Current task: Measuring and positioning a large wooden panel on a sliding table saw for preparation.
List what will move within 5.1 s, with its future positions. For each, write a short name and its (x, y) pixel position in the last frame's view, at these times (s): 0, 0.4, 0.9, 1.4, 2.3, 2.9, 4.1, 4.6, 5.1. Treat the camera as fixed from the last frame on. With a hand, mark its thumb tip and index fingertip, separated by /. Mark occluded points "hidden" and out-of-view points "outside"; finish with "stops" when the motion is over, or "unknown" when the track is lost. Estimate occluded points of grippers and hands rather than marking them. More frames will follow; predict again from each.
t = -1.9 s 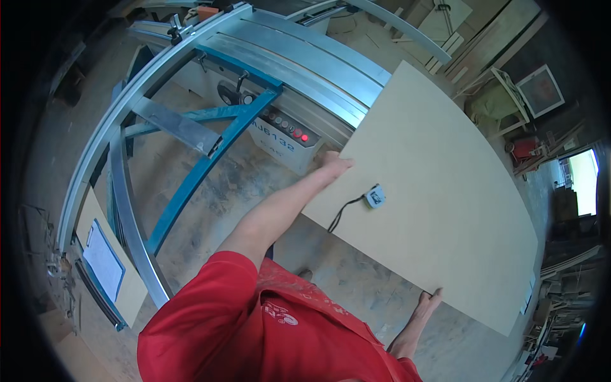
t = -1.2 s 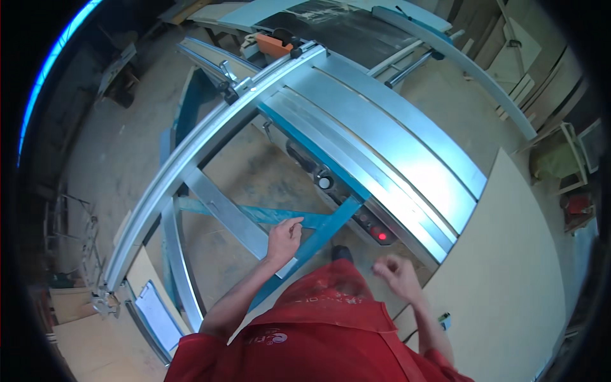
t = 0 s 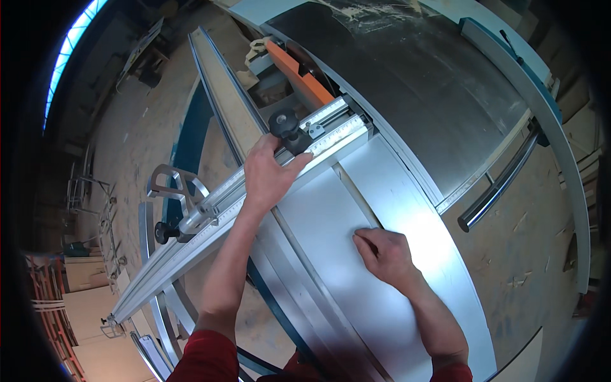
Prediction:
fence stop with black knob: (289, 132) (289, 129) (289, 139) (295, 151) (295, 147) (297, 143) (300, 147) (305, 146) (307, 146)
right hand: (358, 240)/(360, 236) (357, 229)/(360, 225) (264, 117)/(284, 111) (277, 137)/(284, 132) (285, 138)/(294, 120) (296, 118)/(299, 105) (282, 139)/(281, 120) (275, 142)/(277, 114) (284, 138)/(287, 114)

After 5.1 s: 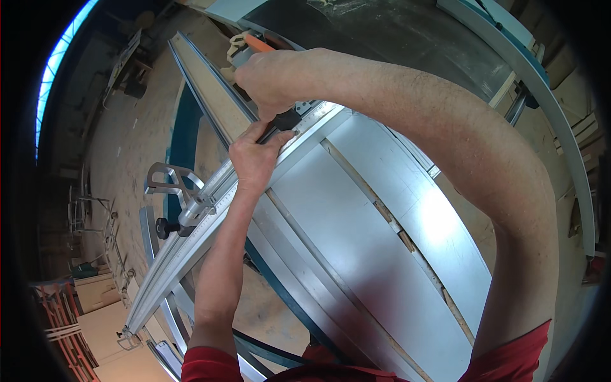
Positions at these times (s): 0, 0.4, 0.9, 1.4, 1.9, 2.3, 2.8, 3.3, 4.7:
fence stop with black knob: (285, 118) (284, 121) (285, 118) (284, 107) (283, 108) (283, 108) (279, 109) stops
right hand: (269, 120)/(269, 97) (267, 114)/(276, 97) (278, 110)/(283, 99) (322, 106)/(327, 97) (315, 111)/(319, 103) stops

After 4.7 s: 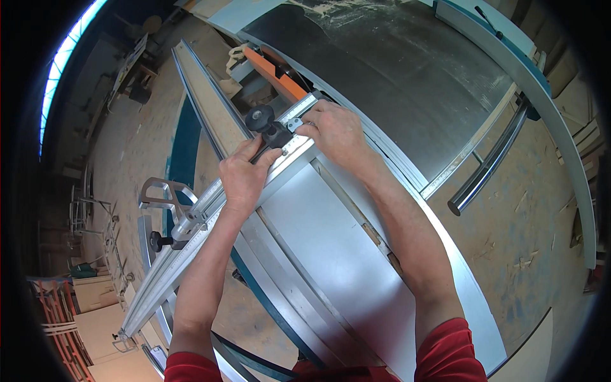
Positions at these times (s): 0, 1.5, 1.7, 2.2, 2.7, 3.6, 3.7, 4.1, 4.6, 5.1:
fence stop with black knob: (268, 127) (319, 99) (314, 102) (330, 92) (332, 87) (313, 109) (306, 114) (292, 125) (292, 125) hidden
aluminium sliding saw table with fence: (339, 263) (339, 263) (339, 263) (339, 263) (339, 263) (339, 263) (339, 263) (339, 263) (339, 263) (406, 350)
left hand: (277, 152)/(262, 137) (314, 128)/(301, 122) (308, 130)/(299, 124) (308, 131)/(303, 123) (309, 128)/(305, 121) (258, 212)/(261, 199) (249, 287)/(248, 278) (241, 381)/(238, 377) (256, 376)/(259, 371) (242, 371)/(242, 364)
right hand: (303, 130)/(309, 122) (304, 78)/(328, 71) (305, 87)/(305, 68) (321, 68)/(337, 67) (321, 63)/(331, 61) (293, 92)/(305, 87) (287, 95)/(297, 91) (277, 248)/(280, 239) (300, 376)/(304, 371) outside

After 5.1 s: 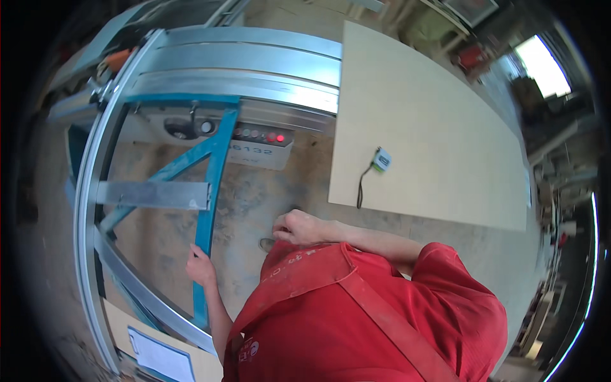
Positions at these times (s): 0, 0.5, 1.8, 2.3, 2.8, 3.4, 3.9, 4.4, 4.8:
large wooden panel: (425, 138) (425, 138) (459, 158) (463, 160) (458, 160) (457, 159) (462, 161) stops
tape measure with strap: (382, 159) (382, 159) (372, 162) (337, 158) (312, 165) (313, 168) (332, 179) (338, 181) (337, 180)
aluminium sliding saw table with fence: (253, 67) (246, 69) (238, 57) stops
left hand: (194, 244)/(195, 248) (225, 202)/(212, 190) (360, 157)/(356, 143) (330, 156)/(314, 141) (315, 146)/(293, 134) (309, 153)/(301, 152) (323, 163)/(316, 163) (329, 165)/(319, 165) (328, 165)/(320, 166)
right hand: (282, 234)/(282, 234) (377, 244)/(374, 253) (454, 209)/(444, 209) (452, 213)/(443, 215) (450, 212)/(442, 213) (450, 212)/(445, 213) stops

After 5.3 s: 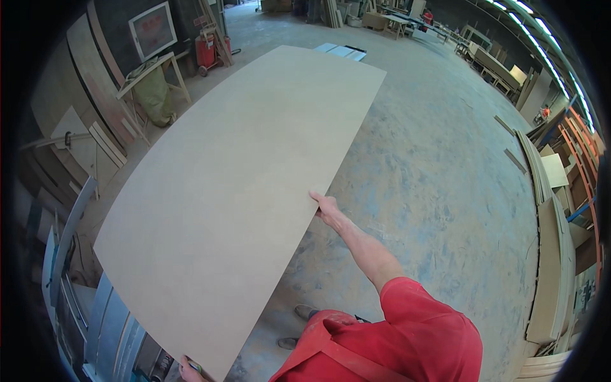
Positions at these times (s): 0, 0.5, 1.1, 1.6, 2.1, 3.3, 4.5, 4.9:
large wooden panel: (243, 177) (213, 228) (236, 299) (242, 330) (248, 363) outside outside (188, 380)
tape measure with strap: (196, 367) outside outside outside outside outside outside outside
aluminium sliding saw table with fence: (115, 329) (115, 329) (115, 329) (115, 329) (115, 329) (115, 329) (115, 329) (190, 198)
left hand: (185, 357)/(191, 359) (222, 367)/(219, 373) outside outside outside outside outside outside
right hand: (309, 192)/(307, 195) (340, 176)/(331, 180) (337, 175)/(330, 180) (288, 188)/(284, 196) (303, 190)/(298, 199) (279, 275)/(276, 284) (245, 338)/(254, 340) (248, 165)/(249, 182)

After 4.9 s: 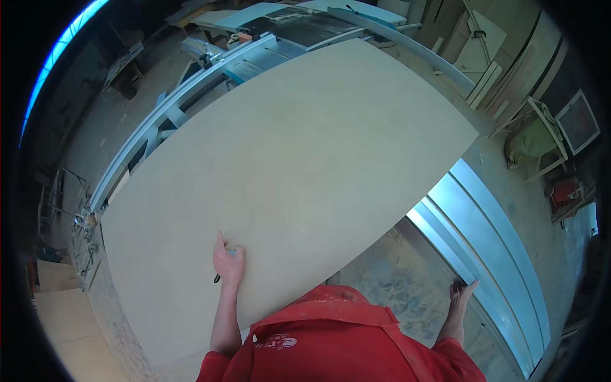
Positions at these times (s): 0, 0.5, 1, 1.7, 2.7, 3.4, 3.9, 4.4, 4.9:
large wooden panel: (282, 181) (306, 154) (308, 148) (317, 132) (245, 180) (240, 190) (251, 184) (272, 161) (259, 172)
tape measure with strap: (232, 253) (251, 223) stops
aluminium sliding saw table with fence: (473, 239) (470, 228) (471, 214) (464, 202) (429, 174) stops
left hand: (236, 248)/(220, 231) (378, 257)/(389, 237) (379, 246)/(393, 228) (372, 218)/(392, 199) (318, 264)/(318, 261) (248, 304)/(258, 310) (246, 309)/(252, 308) (241, 307)/(244, 302) (245, 308)/(254, 308)
right hand: (478, 282)/(462, 279) (482, 292)/(472, 290) (492, 296)/(479, 296) (461, 344)/(480, 321) (449, 165)/(450, 158) (428, 118)/(429, 124) (435, 129)/(433, 138) (437, 137)/(441, 145) (439, 134)/(441, 142)

